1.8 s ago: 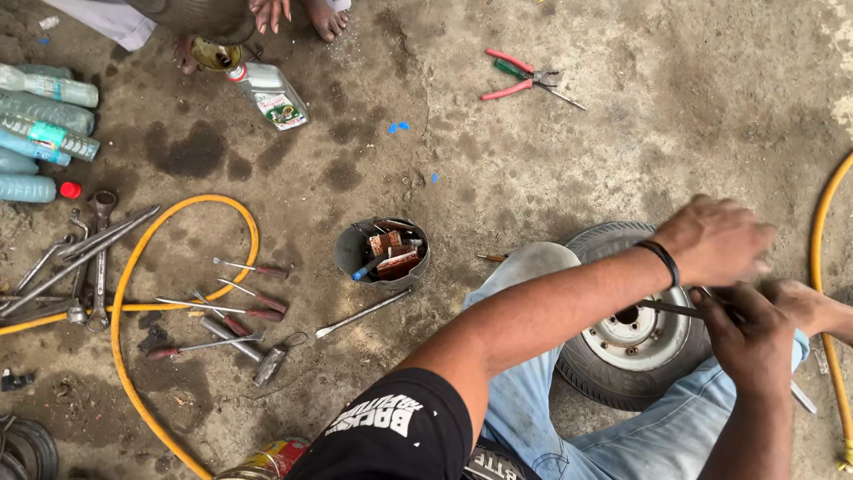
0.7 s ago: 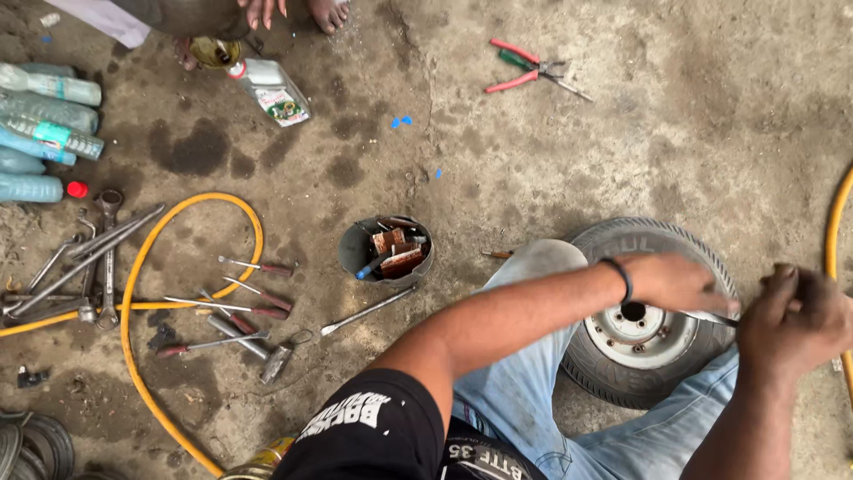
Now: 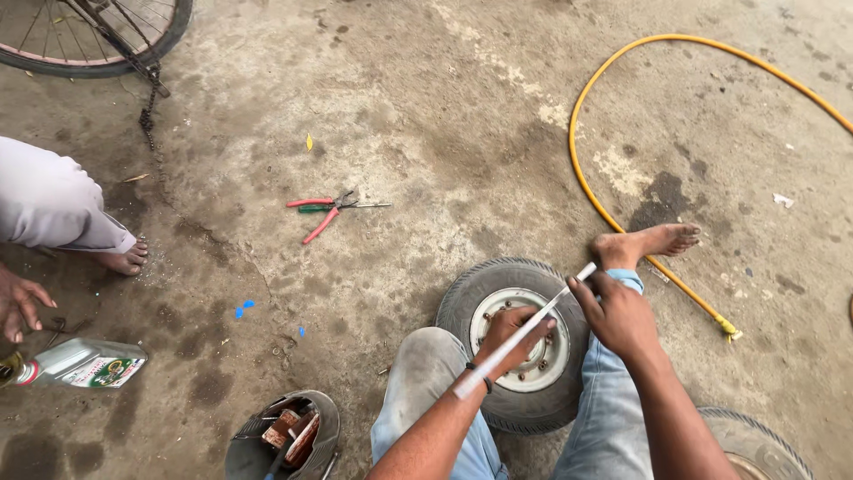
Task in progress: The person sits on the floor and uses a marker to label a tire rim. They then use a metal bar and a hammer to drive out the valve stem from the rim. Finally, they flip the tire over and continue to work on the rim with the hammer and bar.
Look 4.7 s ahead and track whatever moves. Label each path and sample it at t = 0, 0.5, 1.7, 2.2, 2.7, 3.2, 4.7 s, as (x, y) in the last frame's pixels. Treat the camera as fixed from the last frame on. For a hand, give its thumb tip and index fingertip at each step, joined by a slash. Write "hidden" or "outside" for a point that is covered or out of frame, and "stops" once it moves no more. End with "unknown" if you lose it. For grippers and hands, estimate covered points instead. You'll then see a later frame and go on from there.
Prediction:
T-handle socket wrench: (529, 327) (538, 321) (542, 323) (539, 341) (562, 320) (553, 312) (551, 330)
left hand: (558, 323)/(551, 330) (572, 331)/(562, 334) (482, 280)/(486, 278) (487, 342)/(507, 344) (551, 283)/(545, 279) (572, 277)/(547, 272) (559, 300)/(522, 299)
right hand: (567, 284)/(584, 292) (597, 325)/(610, 351) (551, 316)/(559, 318) (541, 338)/(552, 340) (561, 343)/(576, 345) (569, 361)/(585, 361) (583, 359)/(604, 370)

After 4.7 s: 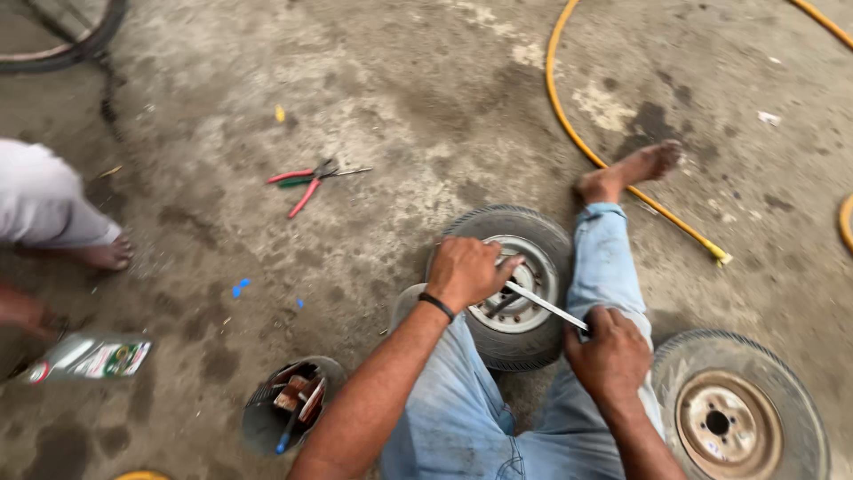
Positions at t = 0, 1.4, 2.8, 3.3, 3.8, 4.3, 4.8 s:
T-handle socket wrench: (525, 293) (523, 269) (518, 289) (531, 260) (529, 260) (526, 275) (518, 263)
left hand: (525, 263)/(491, 268) (527, 331)/(500, 304) (534, 254)/(516, 233) (497, 305)/(482, 304) (557, 242)/(542, 225) (531, 289)/(523, 275) (531, 288)/(526, 297)
right hand: (564, 315)/(586, 321) (533, 233)/(580, 181) (513, 286)/(519, 275) (570, 181)/(585, 189) (517, 274)/(519, 265) (454, 229)/(451, 196) (570, 241)/(586, 254)

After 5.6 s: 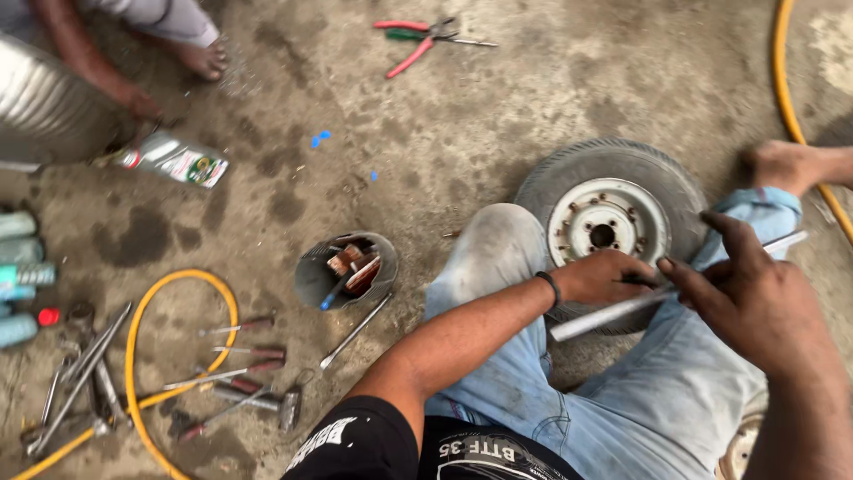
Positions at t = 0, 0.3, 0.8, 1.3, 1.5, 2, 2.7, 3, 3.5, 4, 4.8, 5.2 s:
T-handle socket wrench: (666, 289) (639, 278) (655, 301) (633, 282) (652, 290) (617, 215) (581, 202) (526, 188) (353, 165) (392, 214) (413, 331) (413, 331)
left hand: (637, 291)/(645, 281) (643, 298)/(640, 289) (640, 299)/(636, 292) (625, 294)/(628, 286) (616, 294)/(627, 286) (621, 244)/(594, 228) (622, 200)/(610, 214) (555, 173)/(554, 188) (390, 170)/(395, 186) (404, 231)/(407, 242) (408, 261)/(492, 249) (352, 317)/(553, 280)
right hand: (668, 267)/(700, 239) (625, 310)/(649, 291) (655, 313)/(649, 293) (692, 298)/(710, 296) (684, 296)/(700, 283) (778, 286)/(778, 290) (647, 303)/(643, 309) (602, 282)/(612, 286) (551, 276)/(571, 278) (543, 262)/(565, 268) (556, 272)/(568, 276) (569, 292)/(576, 289)

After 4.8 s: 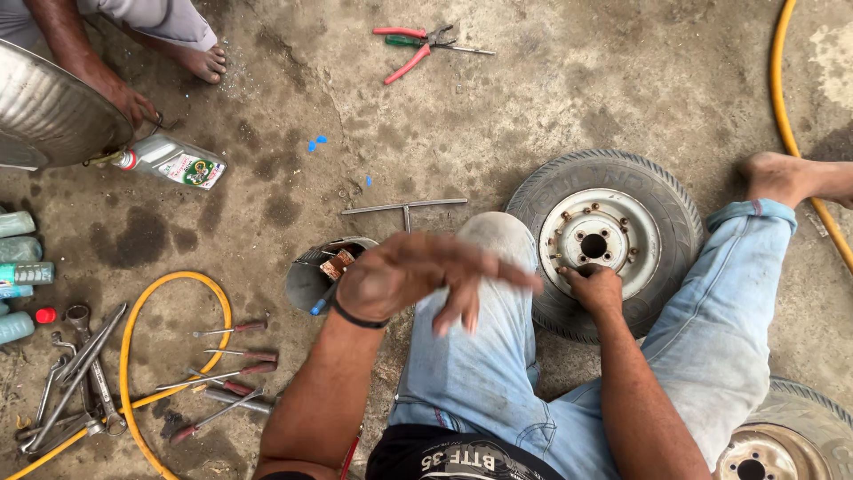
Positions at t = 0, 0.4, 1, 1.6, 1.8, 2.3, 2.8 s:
small tire with white rim: (598, 245) (598, 245) (604, 265) (605, 219) (606, 210) (618, 197) (633, 186)
left hand: (392, 257)/(477, 248) (305, 311)/(508, 284) (647, 389)/(673, 322) (613, 144)/(581, 135) (586, 115)/(551, 132) (564, 87)/(550, 91) (607, 151)/(609, 112)
right hand: (564, 271)/(577, 275) (576, 292)/(584, 289) (673, 298)/(673, 299) (713, 264)/(684, 278) (714, 268)/(678, 279) (762, 248)/(727, 232) (730, 226)/(725, 237)

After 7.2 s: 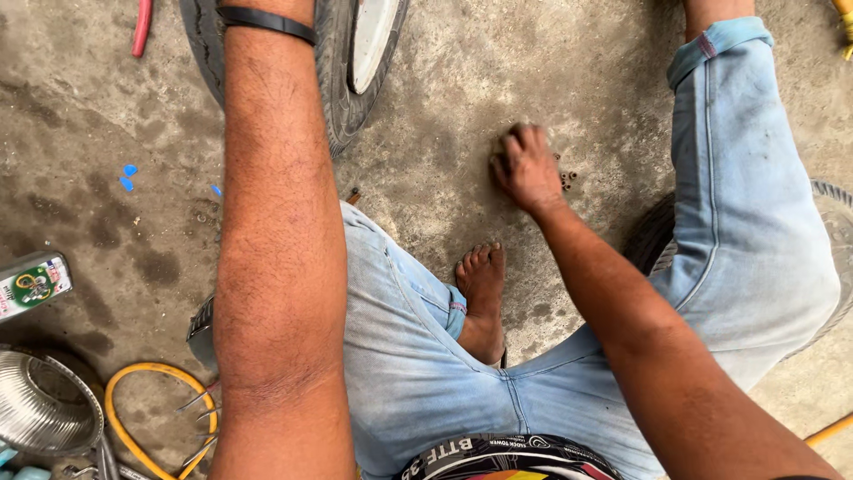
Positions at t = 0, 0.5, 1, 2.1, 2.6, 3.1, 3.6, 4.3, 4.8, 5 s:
small tire with white rim: hidden hidden (349, 16) outside stops
metal chisel bar: hidden hidden hidden hidden (295, 311) (292, 359) (303, 409) (294, 400) (235, 337) (735, 324)
steel-handled hammer: hidden (265, 415) (265, 415) (265, 415) (265, 415) (265, 415) (262, 411) (297, 408) (325, 409) outside
bunch of small rusty nuts: (562, 176) (559, 161) (557, 164) hidden hidden hidden hidden (566, 150) stops
right hand: (511, 154)/(507, 133) (536, 156)/(545, 151) (533, 134)/(538, 131) (556, 203)/(560, 188) (564, 184)/(576, 177) (567, 187)/(576, 180) (560, 201)/(562, 196) (579, 187)/(588, 170) (690, 224)/(709, 201) (731, 254)/(809, 190)

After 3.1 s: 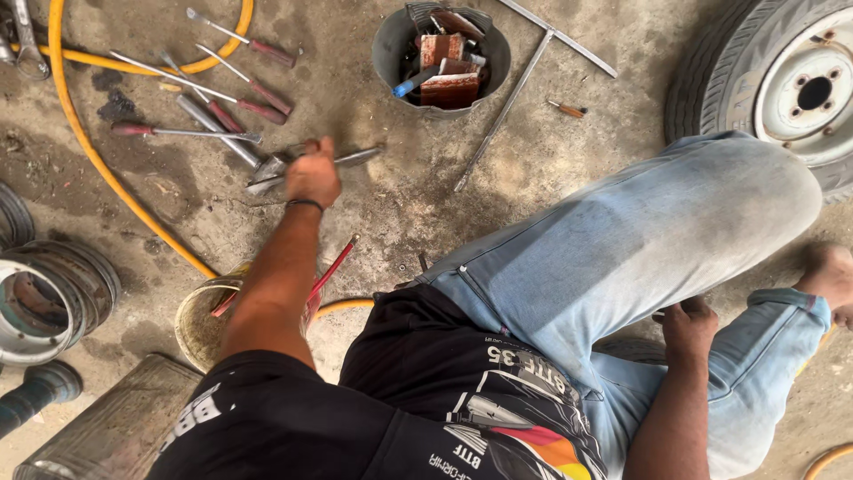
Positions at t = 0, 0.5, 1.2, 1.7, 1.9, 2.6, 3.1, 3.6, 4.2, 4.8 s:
metal chisel bar: (320, 168) (261, 211) (321, 198) outside outside (843, 253) (851, 230) (838, 228) (817, 209) (834, 219)
steel-handled hammer: (244, 152) (242, 171) (334, 207) outside outside outside outside outside outside outside
left hand: (328, 168)/(327, 145) (282, 194)/(248, 192) (352, 202)/(333, 217) outside/(822, 215) outside outside/(840, 277) outside/(849, 255) (844, 264)/(843, 259) (824, 273)/(817, 246) (838, 270)/(822, 261)
right hand: (670, 288)/(670, 290) (654, 291)/(651, 289) (732, 295)/(737, 292) outside outside outside outside outside outside/(843, 365) (808, 318)/(793, 333)

